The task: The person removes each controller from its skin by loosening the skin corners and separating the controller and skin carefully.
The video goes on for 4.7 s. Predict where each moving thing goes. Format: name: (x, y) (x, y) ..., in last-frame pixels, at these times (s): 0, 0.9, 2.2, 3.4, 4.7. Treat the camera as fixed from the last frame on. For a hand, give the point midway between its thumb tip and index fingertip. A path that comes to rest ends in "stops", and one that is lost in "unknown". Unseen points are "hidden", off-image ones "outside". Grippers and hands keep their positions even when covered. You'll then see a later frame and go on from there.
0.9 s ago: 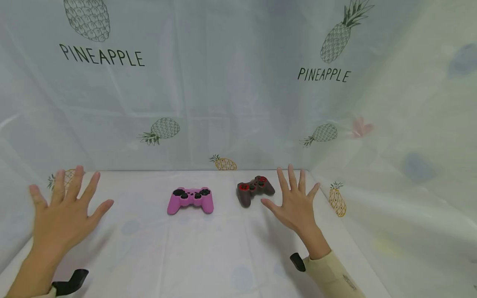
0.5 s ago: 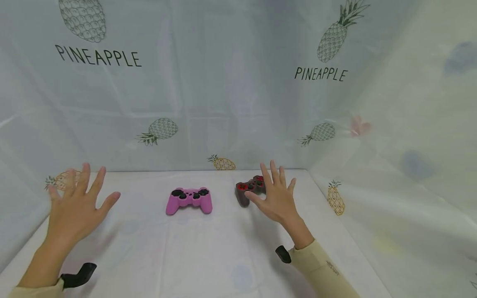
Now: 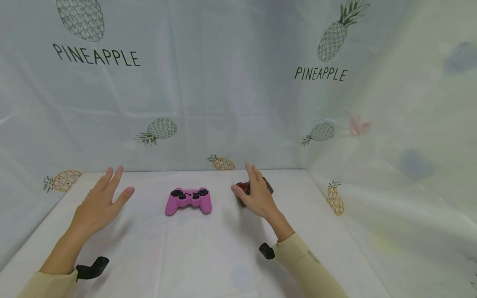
black game controller with pink silicone skin: (189, 199) (189, 199) (189, 199) (190, 200) (202, 214)
left hand: (122, 180) (154, 179) (173, 190) (176, 196) (187, 215)
right hand: (240, 176) (217, 179) (206, 189) (205, 196) (218, 214)

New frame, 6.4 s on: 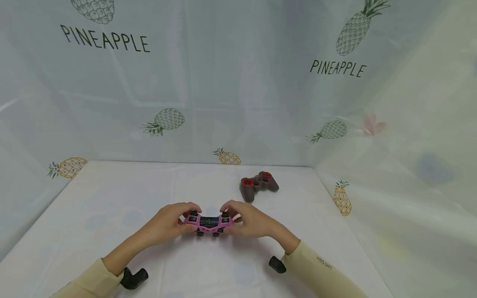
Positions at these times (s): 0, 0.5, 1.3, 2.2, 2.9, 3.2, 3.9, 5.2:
right hand: (223, 224) (221, 217) (223, 221) (223, 223) (222, 210) (223, 208) (233, 209) (233, 216)

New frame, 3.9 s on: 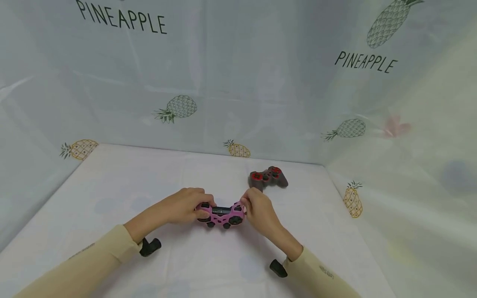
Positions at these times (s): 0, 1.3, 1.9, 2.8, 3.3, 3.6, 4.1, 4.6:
right hand: (243, 204) (243, 211) (240, 212) (234, 213) (235, 214) (234, 214) (236, 213) (247, 215)

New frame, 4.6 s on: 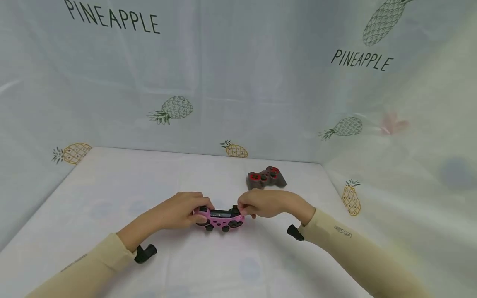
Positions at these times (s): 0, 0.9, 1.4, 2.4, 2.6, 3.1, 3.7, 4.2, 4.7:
left hand: (209, 220) (210, 219) (210, 219) (210, 218) (210, 217) (210, 215) (210, 212) (211, 210) (214, 219)
right hand: (245, 217) (245, 216) (246, 219) (252, 224) (248, 220) (248, 220) (249, 223) (248, 217) (233, 217)

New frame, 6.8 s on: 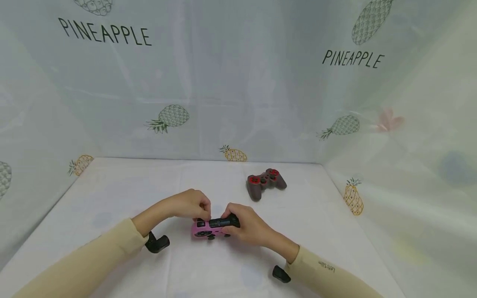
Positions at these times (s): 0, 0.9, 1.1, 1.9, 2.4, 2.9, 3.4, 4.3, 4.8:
left hand: (207, 223) (201, 225) (198, 226) (197, 211) (197, 224) (206, 226) (203, 230) (200, 226) (191, 228)

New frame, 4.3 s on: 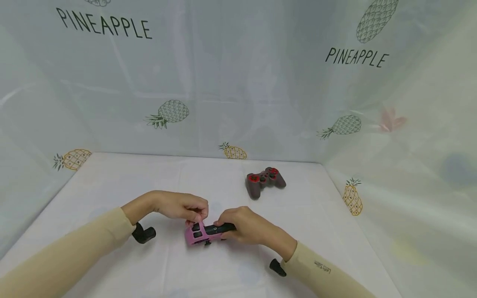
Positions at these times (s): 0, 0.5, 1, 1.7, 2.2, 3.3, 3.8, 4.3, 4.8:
black game controller with pink silicone skin: (211, 232) (212, 230) (210, 224) stops
left hand: (198, 224) (189, 226) (189, 220) (197, 212) (202, 219) (201, 222) (200, 223) (194, 222) (184, 226)
right hand: (218, 235) (219, 233) (216, 227) (216, 224) stops

